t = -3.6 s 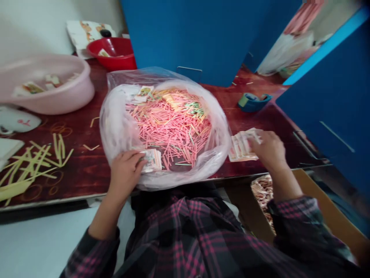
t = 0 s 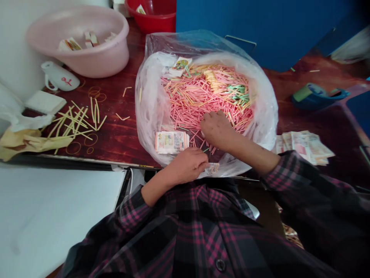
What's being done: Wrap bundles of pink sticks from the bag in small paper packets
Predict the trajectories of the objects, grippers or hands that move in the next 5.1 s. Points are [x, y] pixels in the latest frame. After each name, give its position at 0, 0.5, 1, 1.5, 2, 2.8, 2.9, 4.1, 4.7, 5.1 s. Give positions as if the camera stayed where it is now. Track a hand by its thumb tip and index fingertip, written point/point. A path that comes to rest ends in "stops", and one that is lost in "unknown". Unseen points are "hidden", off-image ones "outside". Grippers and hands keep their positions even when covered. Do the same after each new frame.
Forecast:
small printed packet: [209, 169] [211, 168] [211, 164] [206, 148] [207, 146] [210, 149] [210, 148] [211, 144] [213, 136] [303, 136]
bundle of pink sticks: hidden [208, 122] [217, 114] [221, 119] [250, 110] [242, 122] [241, 119] [210, 146] hidden hidden
left hand: [211, 164]/[206, 168] [212, 164]/[205, 169] [211, 160]/[207, 165] [209, 142]/[202, 145] [209, 139]/[198, 140] [212, 137]/[201, 138] [212, 137]/[202, 138] [212, 134]/[202, 136] [216, 140]/[207, 127] [177, 137]/[179, 137]
right hand: [204, 127]/[204, 127] [206, 126]/[203, 126] [212, 117]/[213, 125] [214, 120]/[212, 127] [248, 102]/[232, 99] [238, 123]/[227, 123] [234, 122]/[224, 121] [230, 130]/[219, 120] [214, 135]/[212, 129] [308, 129]/[314, 119]

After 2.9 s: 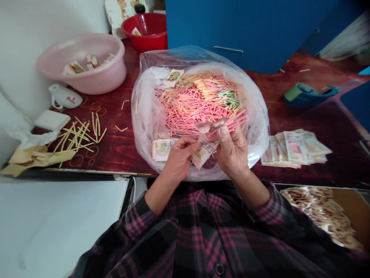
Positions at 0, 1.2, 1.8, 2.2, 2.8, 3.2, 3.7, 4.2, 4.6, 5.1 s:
small printed packet: [203, 154] [203, 150] [204, 142] [295, 136] [290, 146] stops
small printed packet: hidden hidden [164, 148] [164, 148] [174, 150] [188, 143] [195, 148] [184, 156] stops
bundle of pink sticks: [225, 126] [201, 152] hidden hidden hidden hidden hidden hidden hidden hidden
left hand: [203, 144]/[195, 144] [202, 141]/[194, 142] [207, 146]/[198, 134] [171, 145]/[173, 144] [170, 143]/[172, 146] [186, 148]/[189, 151] [191, 150]/[191, 142] [186, 149]/[186, 154] [179, 148]/[179, 154] [180, 149]/[182, 152]
right hand: [219, 128]/[212, 128] [217, 136]/[208, 126] [204, 141]/[204, 136] [298, 129]/[304, 119] [203, 140]/[200, 142] [191, 145]/[191, 151] [199, 150]/[197, 146] [190, 143]/[202, 160] [181, 126]/[184, 126] [181, 135]/[185, 130]

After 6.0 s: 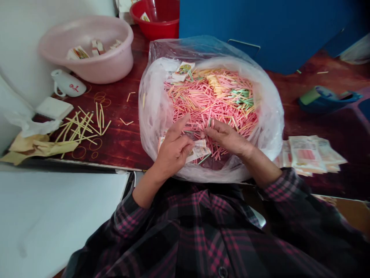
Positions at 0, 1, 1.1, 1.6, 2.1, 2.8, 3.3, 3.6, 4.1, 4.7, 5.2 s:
small printed packet: [198, 150] [199, 139] [200, 139] [208, 147] [212, 149] [214, 153] [211, 144] [213, 141] [319, 146] [290, 154] [290, 154]
bundle of pink sticks: [207, 127] [246, 115] [250, 116] [271, 110] [259, 125] [224, 137] [207, 147] hidden hidden hidden hidden
left hand: [194, 144]/[193, 149] [197, 133]/[191, 136] [198, 133]/[192, 137] [206, 141]/[198, 143] [210, 143]/[204, 144] [216, 143]/[208, 145] [207, 137]/[201, 138] [216, 146]/[207, 136] [176, 142]/[177, 140] [173, 141]/[174, 143] [177, 143]/[178, 145]
right hand: [201, 129]/[205, 136] [235, 106]/[233, 120] [240, 107]/[231, 125] [268, 94]/[245, 116] [275, 102]/[233, 119] [222, 127]/[209, 121] [212, 137]/[209, 134] [210, 139]/[209, 140] [315, 137]/[310, 133] [224, 139]/[217, 136] [201, 143]/[194, 142]

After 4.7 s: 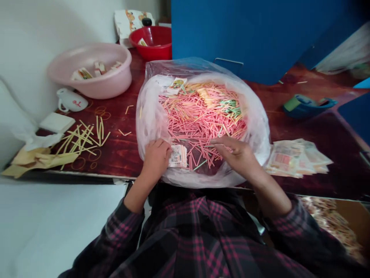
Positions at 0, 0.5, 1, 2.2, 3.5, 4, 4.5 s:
small printed packet: [177, 156] [176, 156] [177, 155] [206, 172] [218, 190] stops
left hand: [169, 149]/[170, 152] [173, 151]/[173, 153] [175, 148]/[176, 150] [202, 167]/[201, 169] [218, 187]/[212, 190] stops
right hand: [214, 145]/[208, 143] [194, 150]/[188, 149] [187, 150]/[185, 154] [218, 147]/[211, 146] [218, 145]/[218, 148] [202, 133]/[203, 135] [197, 155]/[200, 141]

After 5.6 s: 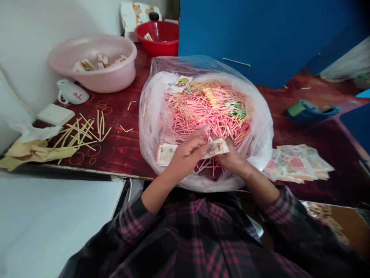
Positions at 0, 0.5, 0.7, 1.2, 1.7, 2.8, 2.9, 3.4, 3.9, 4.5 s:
small printed packet: [215, 148] [184, 130] [177, 139] [178, 142] [178, 141] [184, 141] [189, 142] [209, 150] [201, 148] [205, 155]
bundle of pink sticks: hidden [217, 125] [207, 139] [203, 141] [205, 142] [222, 124] [226, 122] [226, 127] [233, 124] [249, 117]
left hand: [209, 146]/[208, 153] [182, 129]/[181, 136] [176, 137]/[175, 142] [176, 139]/[175, 147] [176, 139]/[175, 146] [183, 138]/[181, 144] [188, 141]/[186, 146] [211, 145]/[207, 149] [204, 145]/[195, 146] [208, 151]/[197, 152]
right hand: [204, 147]/[202, 146] [208, 130]/[215, 139] [202, 141]/[202, 143] [202, 143]/[200, 142] [204, 142]/[200, 138] [216, 126]/[215, 132] [218, 123]/[216, 125] [217, 126]/[211, 135] [224, 123]/[219, 128] [244, 115]/[230, 117]

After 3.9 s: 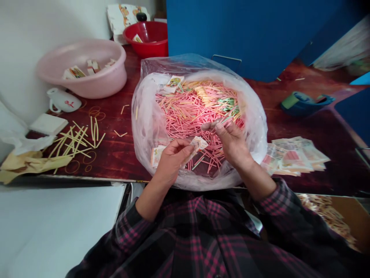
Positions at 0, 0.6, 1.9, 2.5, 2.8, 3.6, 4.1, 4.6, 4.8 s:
small printed packet: [195, 148] [199, 155] [199, 155] [181, 144] [184, 146] [199, 154] [206, 144] [208, 148] [212, 152]
bundle of pink sticks: [225, 122] [238, 116] [200, 152] hidden hidden hidden hidden hidden hidden
single pink stick: hidden hidden hidden [197, 142] [203, 137] [214, 140] hidden hidden hidden
left hand: [197, 146]/[189, 147] [201, 151]/[191, 152] [201, 150]/[191, 152] [180, 142]/[173, 144] [183, 143]/[175, 145] [202, 154]/[193, 155] [209, 152]/[200, 140] [211, 154]/[203, 151] [214, 157]/[206, 154]
right hand: [216, 122]/[212, 127] [232, 114]/[220, 117] [199, 136]/[188, 132] [199, 146]/[198, 147] [199, 138]/[201, 141] [204, 144]/[207, 144] [211, 139]/[207, 134] [209, 145]/[207, 137] [212, 147]/[209, 133]

